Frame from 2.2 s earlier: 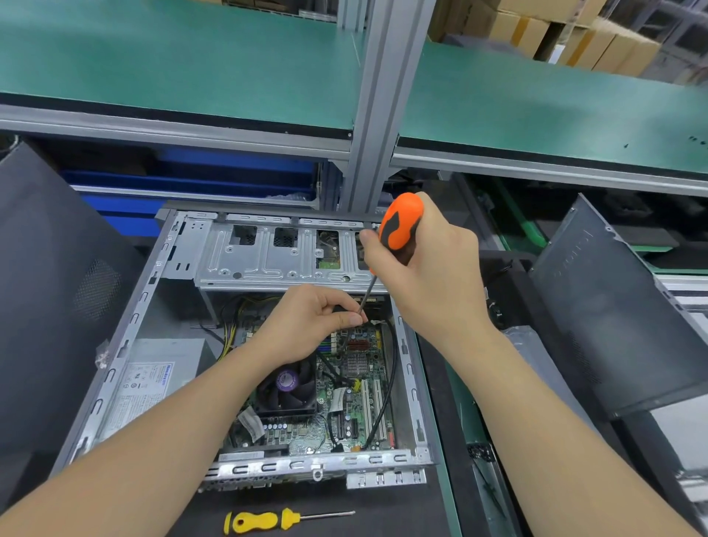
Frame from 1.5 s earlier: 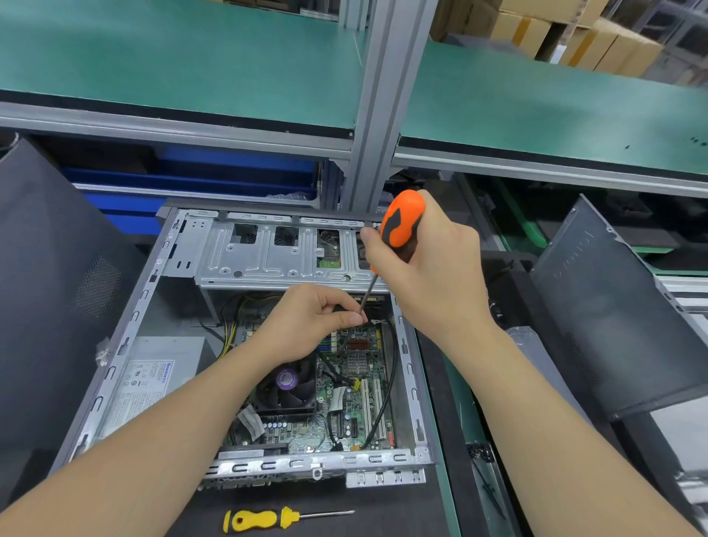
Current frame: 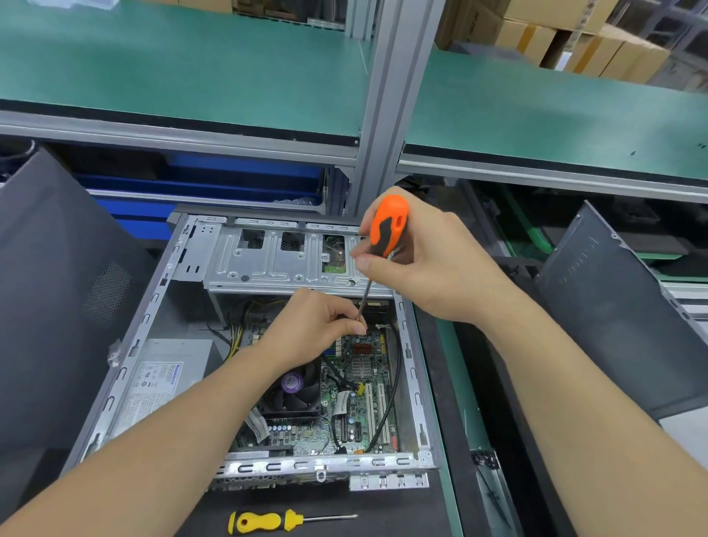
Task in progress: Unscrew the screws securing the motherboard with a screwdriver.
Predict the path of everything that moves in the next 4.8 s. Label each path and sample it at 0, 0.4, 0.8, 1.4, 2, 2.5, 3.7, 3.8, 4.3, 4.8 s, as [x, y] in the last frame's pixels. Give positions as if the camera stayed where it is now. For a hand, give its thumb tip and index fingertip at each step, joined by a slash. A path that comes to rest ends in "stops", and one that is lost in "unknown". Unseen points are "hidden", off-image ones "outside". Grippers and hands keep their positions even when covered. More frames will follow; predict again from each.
orange and black screwdriver: [383, 239] [372, 251] [372, 233] [385, 225] [388, 230] [372, 263] [362, 234] [372, 236] [432, 183] [453, 175]
left hand: [364, 325]/[363, 329] [367, 324]/[354, 330] [366, 306]/[370, 289] [383, 283]/[370, 285] [375, 279]/[384, 277] [381, 295]/[348, 294] [374, 311]/[347, 302] [371, 320]/[352, 295] [351, 358]/[352, 337] [347, 344]/[341, 351]
right hand: [356, 255]/[372, 240] [348, 226]/[375, 226] [348, 233]/[340, 234] [358, 227]/[379, 213] [376, 245]/[380, 249] [344, 200]/[403, 218] [342, 249]/[373, 248] [350, 245]/[378, 249] [411, 189]/[436, 202] [432, 182]/[453, 194]

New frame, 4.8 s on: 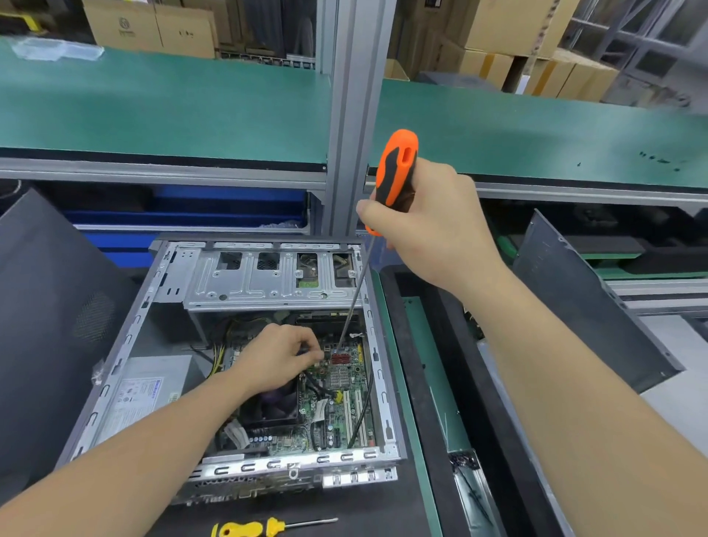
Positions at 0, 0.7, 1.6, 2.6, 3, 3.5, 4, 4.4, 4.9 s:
orange and black screwdriver: [387, 194] [365, 255] [370, 256] [372, 253] [373, 255] [374, 254] [368, 260] [370, 277] [360, 255]
left hand: [322, 353]/[316, 360] [342, 320]/[346, 327] [363, 318]/[363, 321] [361, 317]/[359, 318] [363, 319]/[361, 320] [362, 318]/[360, 319] [362, 322]/[366, 327] [368, 323]/[370, 327] [374, 299]/[369, 313]
right hand: [370, 201]/[390, 209] [353, 257]/[374, 265] [355, 256]/[378, 267] [357, 255]/[379, 266] [357, 257]/[379, 267] [356, 256]/[378, 267] [344, 275]/[358, 255] [340, 232]/[368, 235] [345, 272]/[334, 260]

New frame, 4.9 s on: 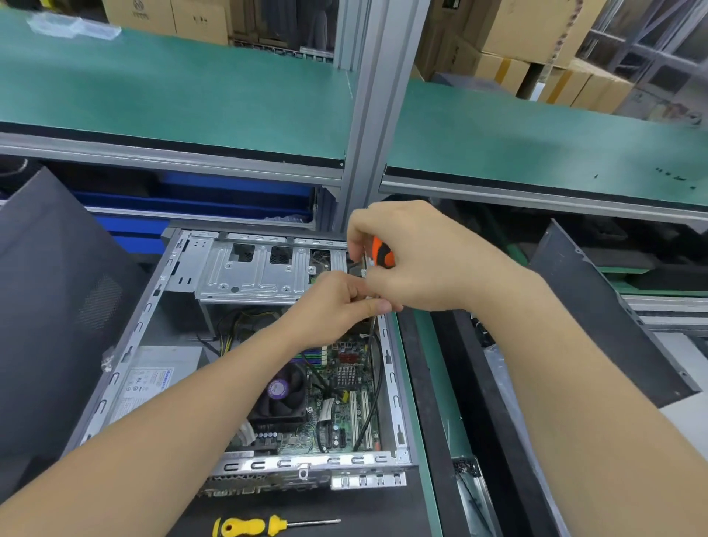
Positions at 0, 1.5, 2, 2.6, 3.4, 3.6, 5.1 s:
orange and black screwdriver: [383, 256] [394, 253] [395, 256] [393, 268] [382, 242] [389, 229] [393, 221]
left hand: [391, 301]/[387, 315] [403, 308]/[394, 293] [411, 305]/[397, 299] [387, 314]/[378, 324] [357, 346]/[343, 324] [352, 359]/[351, 346] [359, 370]/[354, 345]
right hand: [369, 273]/[358, 260] [382, 261]/[394, 255] [365, 238]/[413, 244] [396, 284]/[393, 287] [369, 248]/[380, 232] [375, 234]/[395, 222] [378, 224]/[402, 217]

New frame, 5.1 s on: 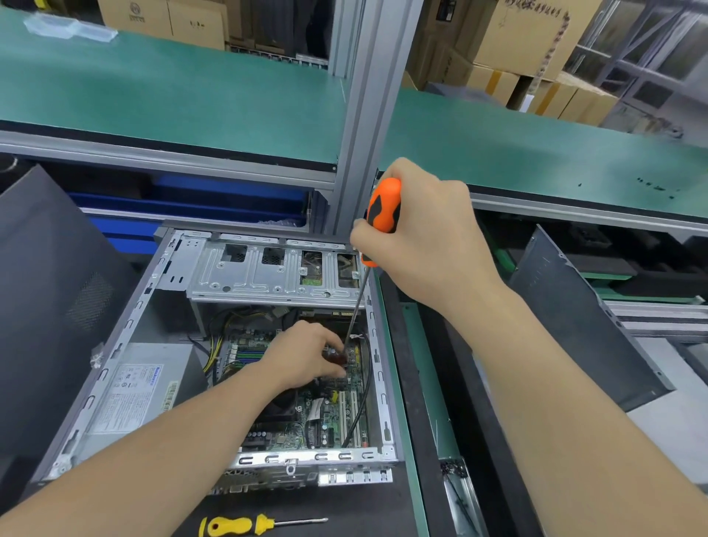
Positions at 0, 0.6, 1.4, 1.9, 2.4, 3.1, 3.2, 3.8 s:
orange and black screwdriver: [381, 220] [396, 216] [324, 287] [312, 299] [314, 305] stops
left hand: [349, 369]/[344, 345] [318, 340]/[317, 354] [324, 350]/[321, 364] [316, 358]/[319, 371] [316, 361]/[319, 371] [319, 358]/[319, 372] stops
right hand: [366, 223]/[389, 216] [381, 222]/[403, 215] [306, 265]/[326, 254] [292, 277]/[310, 264] [295, 281]/[314, 267] stops

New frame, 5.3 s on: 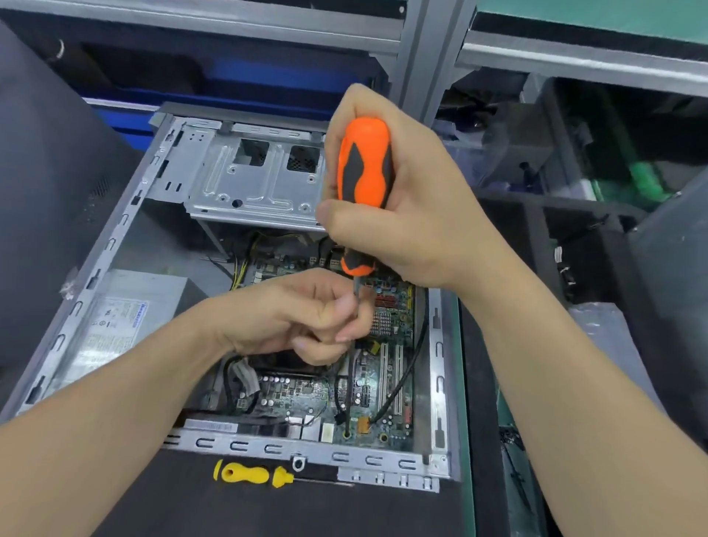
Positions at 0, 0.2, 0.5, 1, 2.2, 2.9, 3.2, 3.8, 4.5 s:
orange and black screwdriver: [358, 252] [360, 236] [360, 307] [395, 356] [428, 357] [396, 366] [432, 357] [434, 337] [423, 353]
left hand: [364, 311]/[339, 340] [359, 326]/[343, 357] [333, 374]/[338, 370] [390, 421]/[365, 400] [393, 397]/[425, 379] [399, 429]/[348, 385] [385, 432]/[412, 396] [402, 400]/[392, 410] [389, 403]/[367, 420]

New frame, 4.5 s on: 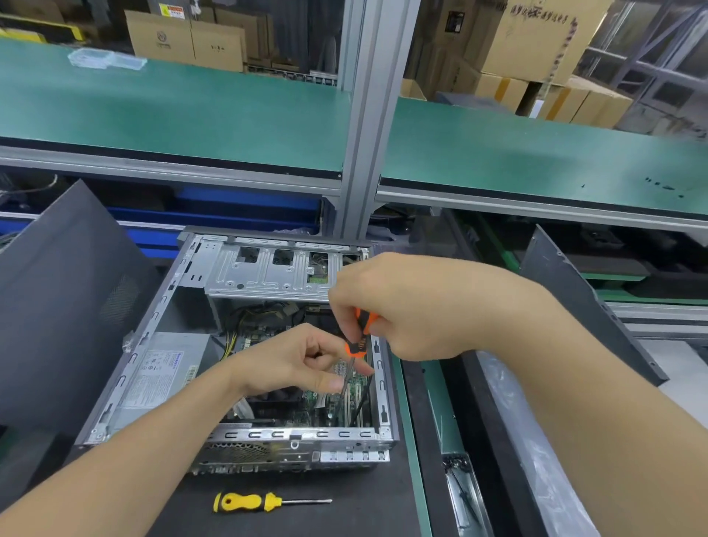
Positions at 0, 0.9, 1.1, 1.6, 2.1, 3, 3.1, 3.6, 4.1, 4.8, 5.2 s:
orange and black screwdriver: [360, 334] [346, 342] [349, 344] [360, 345] [356, 353] [352, 343] [353, 331] [337, 320] [323, 297] [358, 250] [346, 275]
left hand: [349, 382]/[337, 382] [352, 394]/[339, 370] [351, 393]/[326, 380] [349, 365]/[339, 378] [351, 383]/[321, 372] [343, 363]/[360, 371] [347, 371]/[360, 379] [349, 384]/[320, 366] [321, 335]/[300, 349] [318, 376]/[331, 373] [337, 384]/[332, 393]
right hand: [360, 317]/[345, 320] [303, 303]/[358, 303] [325, 320]/[339, 319] [374, 350]/[340, 348] [294, 302]/[371, 301] [358, 344]/[338, 337] [330, 344]/[326, 331] [305, 324]/[320, 311] [304, 303]/[330, 301] [347, 227]/[361, 235] [335, 252]/[353, 258]

